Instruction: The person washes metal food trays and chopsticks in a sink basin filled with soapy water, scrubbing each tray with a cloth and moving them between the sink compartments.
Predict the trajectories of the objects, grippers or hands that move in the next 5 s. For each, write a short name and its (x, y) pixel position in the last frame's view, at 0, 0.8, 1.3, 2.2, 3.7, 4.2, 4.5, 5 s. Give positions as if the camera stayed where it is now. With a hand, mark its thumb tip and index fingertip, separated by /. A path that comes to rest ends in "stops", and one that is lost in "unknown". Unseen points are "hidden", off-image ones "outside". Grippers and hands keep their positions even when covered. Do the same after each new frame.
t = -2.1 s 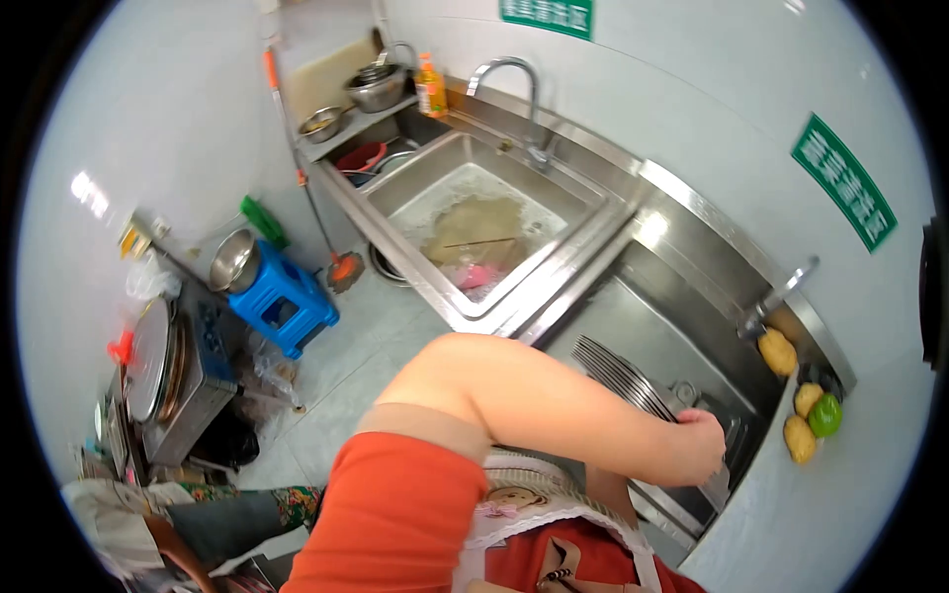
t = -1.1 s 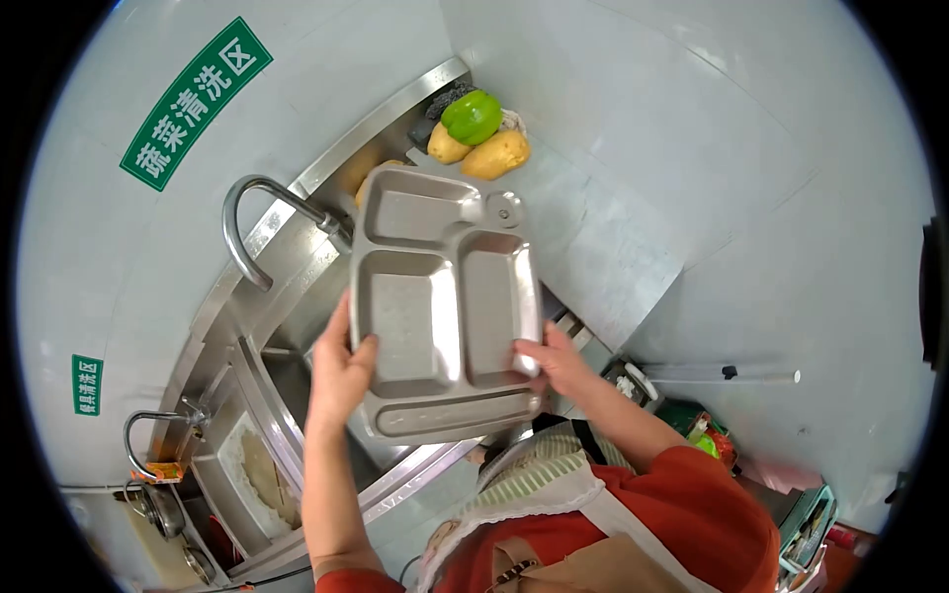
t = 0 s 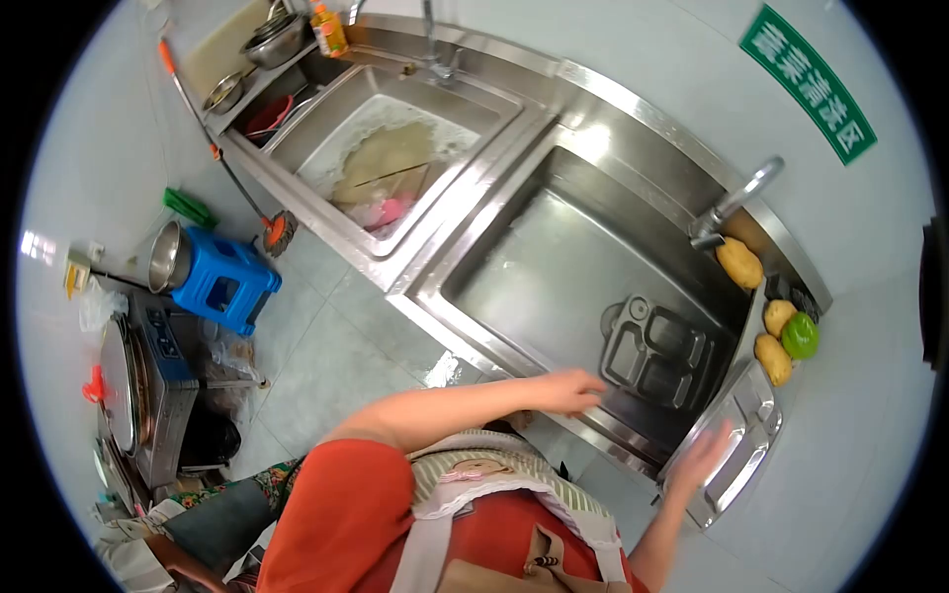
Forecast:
pink dishcloth: (389, 212) (389, 212) (389, 212) (389, 212) (380, 190) (384, 196) (376, 193) (394, 200)
left hand: (595, 402)/(602, 389) (309, 401)/(316, 396) (278, 361)/(284, 356) (306, 138)/(315, 135) (352, 168)/(353, 157) (362, 178)/(367, 184) (359, 170)/(368, 162) (413, 191)/(435, 176)
right hand: (707, 435)/(726, 421) (381, 243)/(385, 213) (398, 225)/(401, 194) (384, 165)/(394, 163) (371, 181)/(379, 182) (366, 197)/(374, 198) (351, 175)/(369, 171) (586, 312)/(588, 327)

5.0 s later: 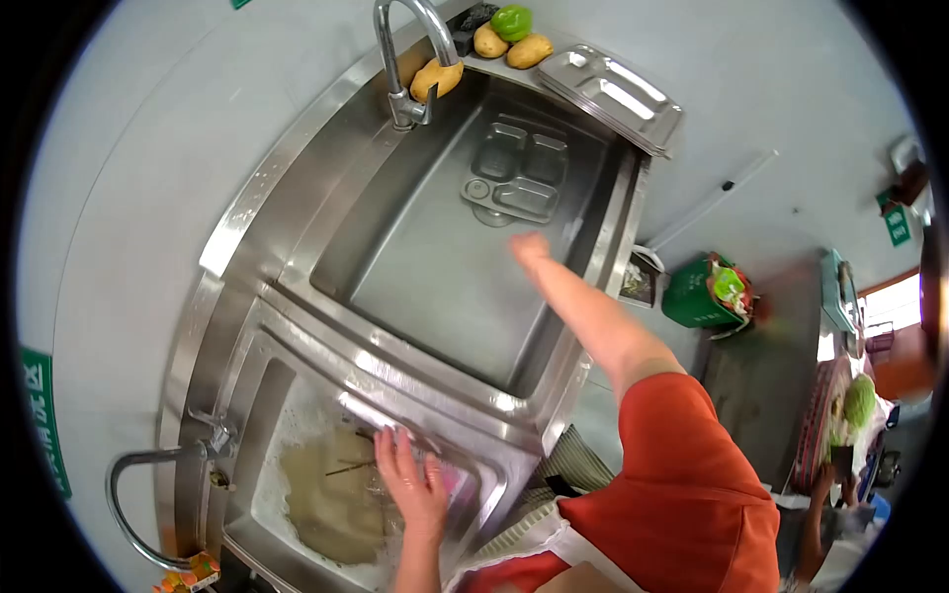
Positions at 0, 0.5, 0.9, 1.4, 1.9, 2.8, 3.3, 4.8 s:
metal compartment food tray: (516, 172) (516, 168) (512, 173) (495, 208) (491, 252) (465, 277) (458, 276) (468, 300)
left hand: (425, 458)/(398, 433) (464, 367)/(422, 347) (465, 364)/(424, 344) (464, 377)/(428, 359) (462, 384)/(427, 369) (489, 393)/(458, 356) (481, 432)/(449, 399) (459, 473)/(437, 444)
right hand: (511, 238)/(522, 236) (535, 207)/(544, 211) (531, 213)/(534, 216) (527, 226)/(527, 232) (540, 274)/(536, 281) (519, 359)/(517, 367) (510, 393)/(502, 395) (513, 372)/(512, 337)

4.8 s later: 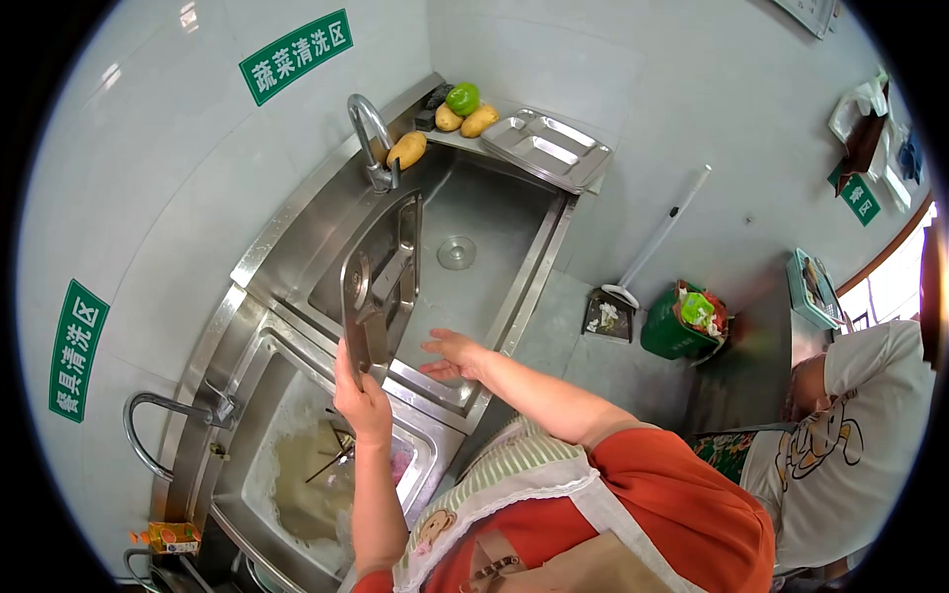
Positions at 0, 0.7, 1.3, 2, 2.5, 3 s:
metal compartment food tray: (381, 285) (421, 273) (546, 145) (558, 150) stops
left hand: (359, 378)/(342, 345) (362, 322)/(370, 315) (411, 355)/(378, 344) (384, 401)/(355, 386) (345, 515)/(333, 507) (375, 490)/(366, 479)
right hand: (425, 347)/(436, 331) (501, 253)/(498, 259) (573, 161)/(566, 165) (319, 400)/(285, 392) outside (375, 472)/(352, 451)

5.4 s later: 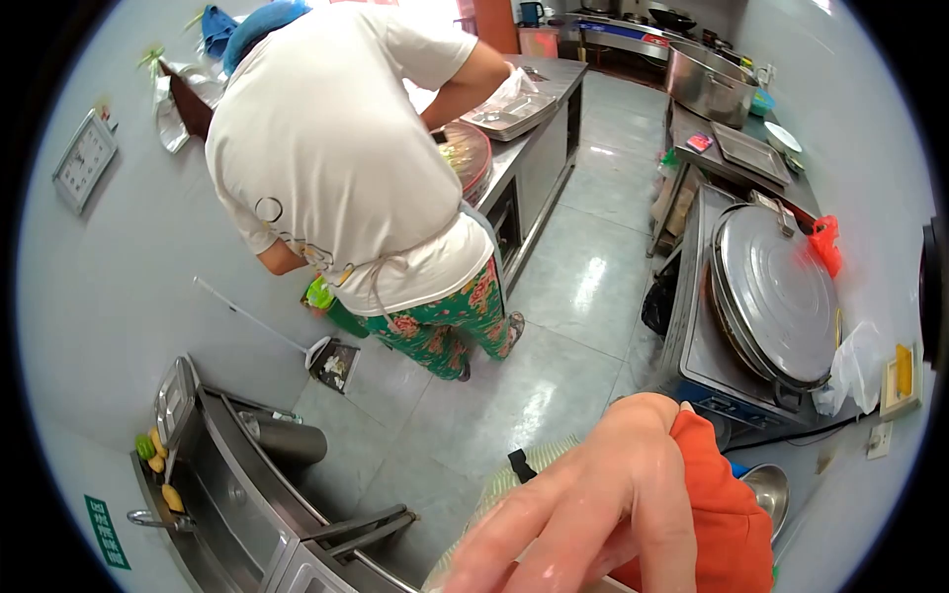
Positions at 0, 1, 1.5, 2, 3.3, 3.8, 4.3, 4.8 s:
pink dishcloth: (364, 592) (364, 592) (364, 592) (364, 592) (364, 592) (377, 592) outside outside

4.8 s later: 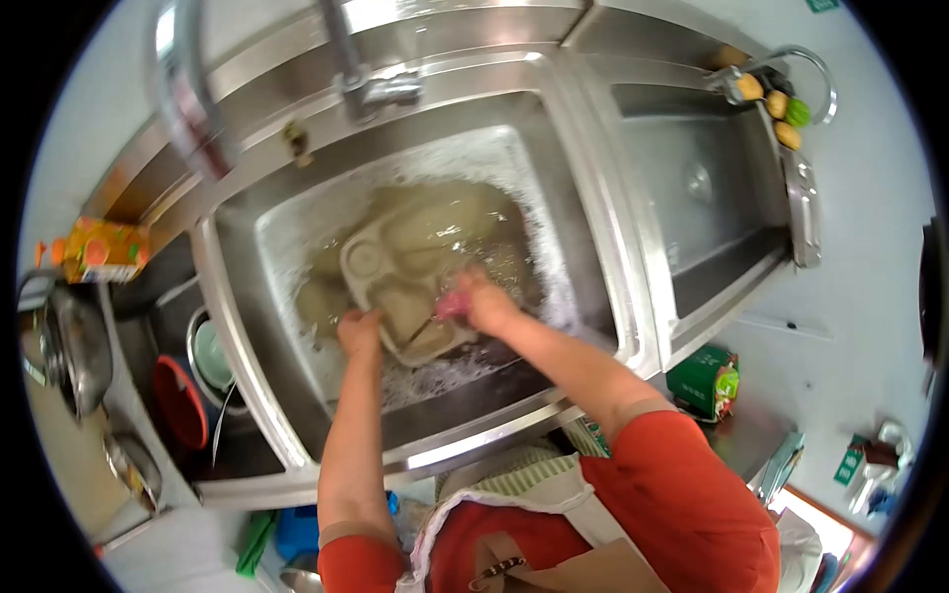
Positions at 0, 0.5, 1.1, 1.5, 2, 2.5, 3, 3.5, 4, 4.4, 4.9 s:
metal compartment food tray: (423, 277) (408, 300) (402, 326) (417, 334) (386, 346) (381, 335) (333, 367) (376, 344) (375, 320) (392, 340) (388, 369)
pink dishcloth: (452, 302) (507, 293) (391, 375) (361, 302) (445, 269) (431, 348) (449, 242) (499, 279) (505, 255) (407, 276) (397, 237)
left hand: (386, 306)/(378, 307) (348, 335)/(342, 346) (326, 348)/(321, 324) (366, 357)/(352, 327) (343, 382)/(331, 357) (338, 374)/(320, 352) (289, 440)/(266, 416) (353, 473)/(309, 475) (314, 429)/(298, 388) (347, 415)/(341, 380) (339, 444)/(342, 408)
right hand: (476, 306)/(470, 269) (511, 298)/(507, 270) (407, 397)/(384, 377) (360, 328)/(358, 284) (437, 279)/(447, 257) (422, 357)/(429, 333) (453, 233)/(448, 224) (494, 250)/(481, 253) (520, 248)/(523, 237) (435, 330)/(437, 277) (392, 283)/(398, 251)

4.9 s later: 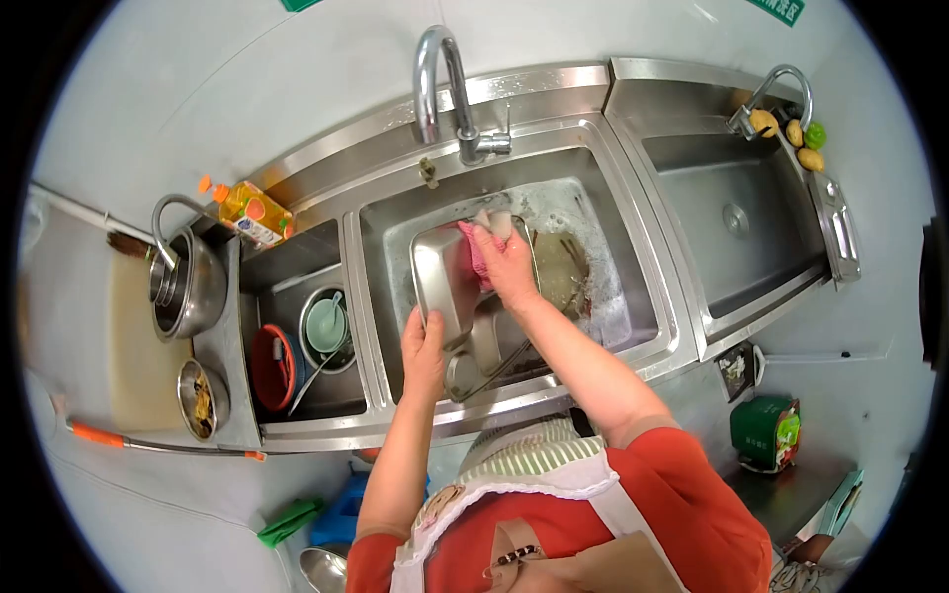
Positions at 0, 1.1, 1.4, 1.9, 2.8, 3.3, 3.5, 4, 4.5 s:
metal compartment food tray: (470, 304) (428, 299) (406, 310) (367, 271) (748, 240) (714, 217) stops
pink dishcloth: (482, 246) (463, 278) (527, 232) (482, 359) (482, 359) (482, 359) (482, 359) (490, 366) (517, 358)
left hand: (434, 311)/(440, 298) (344, 328)/(361, 321) (298, 353)/(316, 330) (314, 371)/(316, 351) (553, 331)/(553, 305) (463, 319)/(452, 311) (454, 304)/(444, 300) (456, 298)/(453, 303) (461, 294)/(459, 295)
right hand: (480, 232)/(484, 221) (442, 317)/(428, 286) (506, 254)/(517, 230) (492, 313)/(484, 308) (775, 271)/(772, 269) (722, 245)/(721, 239) (553, 298)/(546, 286) (496, 358)/(479, 347) (521, 334)/(533, 330)

